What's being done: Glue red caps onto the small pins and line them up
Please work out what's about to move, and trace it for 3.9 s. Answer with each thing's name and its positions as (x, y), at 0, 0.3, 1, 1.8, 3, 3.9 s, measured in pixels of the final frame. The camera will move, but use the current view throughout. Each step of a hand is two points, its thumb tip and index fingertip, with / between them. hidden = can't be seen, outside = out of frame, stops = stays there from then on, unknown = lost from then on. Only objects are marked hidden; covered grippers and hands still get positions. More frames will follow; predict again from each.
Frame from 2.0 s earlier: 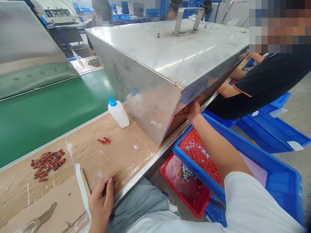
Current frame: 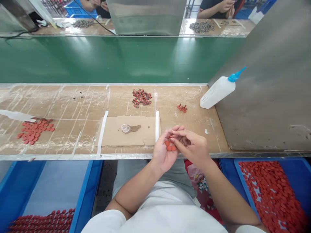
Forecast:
handful of red caps: (170, 146) (163, 146) (142, 152) hidden hidden hidden
round red cap: hidden (166, 135) (143, 140) (135, 146) (122, 142) (121, 141)
small red and black pin: hidden hidden hidden (134, 110) (123, 125) (123, 125)
left hand: (169, 130)/(178, 127) (164, 135)/(166, 129) (141, 141)/(142, 136) (132, 148)/(134, 144) (121, 144)/(120, 139) (120, 144)/(120, 139)
right hand: (174, 140)/(173, 133) (167, 140)/(172, 133) (151, 135)/(156, 132) (134, 111)/(135, 111) (124, 125)/(121, 122) (124, 126)/(121, 123)

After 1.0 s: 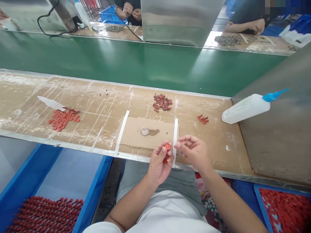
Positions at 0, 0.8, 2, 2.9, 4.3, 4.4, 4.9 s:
round red cap: (168, 147) (158, 152) (144, 144) (143, 143) (154, 145) stops
small red and black pin: hidden (154, 113) (146, 127) (146, 127) (160, 142) stops
left hand: (165, 147)/(166, 143) (156, 153)/(157, 149) (143, 147)/(142, 141) (142, 146)/(142, 141) (152, 146)/(154, 141) stops
right hand: (177, 143)/(179, 141) (154, 114)/(155, 115) (147, 128)/(145, 124) (146, 129)/(144, 125) (161, 146)/(163, 140) stops

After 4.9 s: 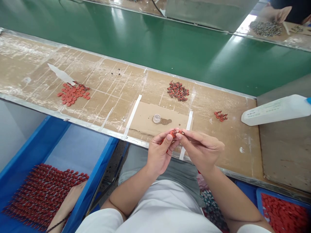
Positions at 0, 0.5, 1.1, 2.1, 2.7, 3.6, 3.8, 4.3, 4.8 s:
round red cap: (173, 134) (174, 134) (176, 135) (184, 135) (188, 137) (195, 142) (203, 142) (231, 126) (228, 124)
small red and black pin: (180, 132) (180, 133) (183, 135) (192, 134) (195, 134) (202, 138) (211, 139) (235, 126) (230, 123)
left hand: (171, 134)/(173, 130) (173, 136)/(173, 132) (176, 136)/(175, 133) (186, 140)/(183, 136) (189, 140)/(186, 135) (195, 143)/(193, 138) (194, 140)/(193, 136) (183, 134)/(192, 133) (182, 133)/(194, 131)
right hand: (178, 138)/(183, 131) (179, 139)/(183, 131) (181, 140)/(186, 135) (188, 138)/(195, 133) (193, 137)/(198, 132) (198, 142)/(203, 130) (207, 142)/(210, 134) (232, 125)/(234, 124) (233, 130)/(237, 127)

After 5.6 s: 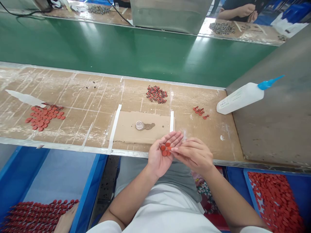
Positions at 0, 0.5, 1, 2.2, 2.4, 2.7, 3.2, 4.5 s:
handful of red caps: (166, 150) (169, 160) (158, 155) (150, 154) hidden hidden hidden hidden
round red cap: hidden (176, 149) (162, 141) (157, 140) (157, 140) (157, 140) (156, 140) (153, 141)
small red and black pin: hidden hidden hidden hidden hidden (156, 96) (155, 111) (139, 121)
left hand: (166, 138)/(176, 132) (176, 149)/(179, 143) (161, 142)/(161, 138) (156, 142)/(157, 137) (156, 142)/(157, 137) (155, 142)/(157, 137) (155, 143)/(156, 138) (151, 142)/(153, 136)
right hand: (176, 153)/(174, 152) (189, 161)/(179, 162) (176, 114)/(175, 110) (155, 101)/(155, 100) (156, 102)/(154, 98) (155, 98)/(153, 95) (154, 114)/(153, 110) (140, 123)/(138, 121)

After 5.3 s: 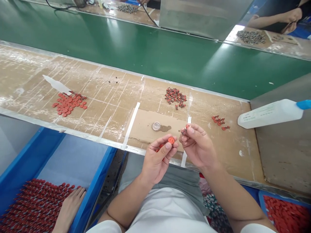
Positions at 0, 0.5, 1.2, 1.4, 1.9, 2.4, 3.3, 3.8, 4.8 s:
round red cap: (171, 140) (174, 140) (175, 140) (174, 140) (174, 141) (178, 141) (181, 139) (184, 140) (187, 151)
small red and black pin: (185, 129) (184, 139) (182, 140) (182, 140) (181, 140) (185, 141) (188, 140) (191, 140) (193, 145)
left hand: (171, 143)/(169, 136) (172, 142)/(173, 137) (173, 142)/(173, 138) (174, 142)/(173, 138) (174, 143)/(172, 138) (179, 144)/(176, 138) (180, 144)/(177, 141) (184, 146)/(180, 142) (187, 150)/(180, 148)
right hand: (188, 130)/(185, 127) (181, 145)/(188, 137) (180, 145)/(183, 140) (180, 145)/(184, 140) (178, 146)/(182, 140) (182, 146)/(188, 141) (182, 143)/(187, 138) (186, 144)/(191, 139) (186, 146)/(187, 131)

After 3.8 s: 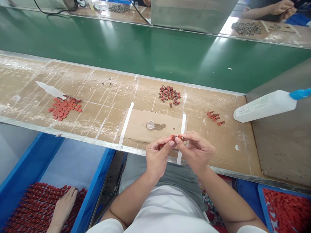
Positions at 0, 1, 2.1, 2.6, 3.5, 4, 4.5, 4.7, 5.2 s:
handful of red caps: hidden (165, 148) (171, 148) (169, 147) (171, 149) (176, 153) (177, 161) (175, 159) (162, 154)
round red cap: (173, 137) (176, 148) (183, 149) (211, 132) (223, 127) stops
small red and black pin: (179, 137) (181, 142) (188, 143) (216, 132) (227, 126) stops
round red cap: hidden hidden hidden hidden hidden (182, 148) (185, 149) (181, 145) (168, 141)
left hand: (174, 143)/(171, 140) (177, 147)/(171, 145) (182, 150)/(179, 145) (176, 146)/(174, 143) (172, 136)/(181, 135) (178, 137)/(190, 135) (184, 148)/(192, 147) (180, 145)/(183, 141) (166, 140)/(167, 137)
right hand: (176, 141)/(181, 136) (177, 143)/(177, 128) (185, 147)/(186, 139) (214, 133)/(218, 128) (230, 131)/(239, 125) (186, 151)/(184, 141) (191, 158)/(193, 152) (187, 152)/(189, 147) (180, 110)/(181, 107)

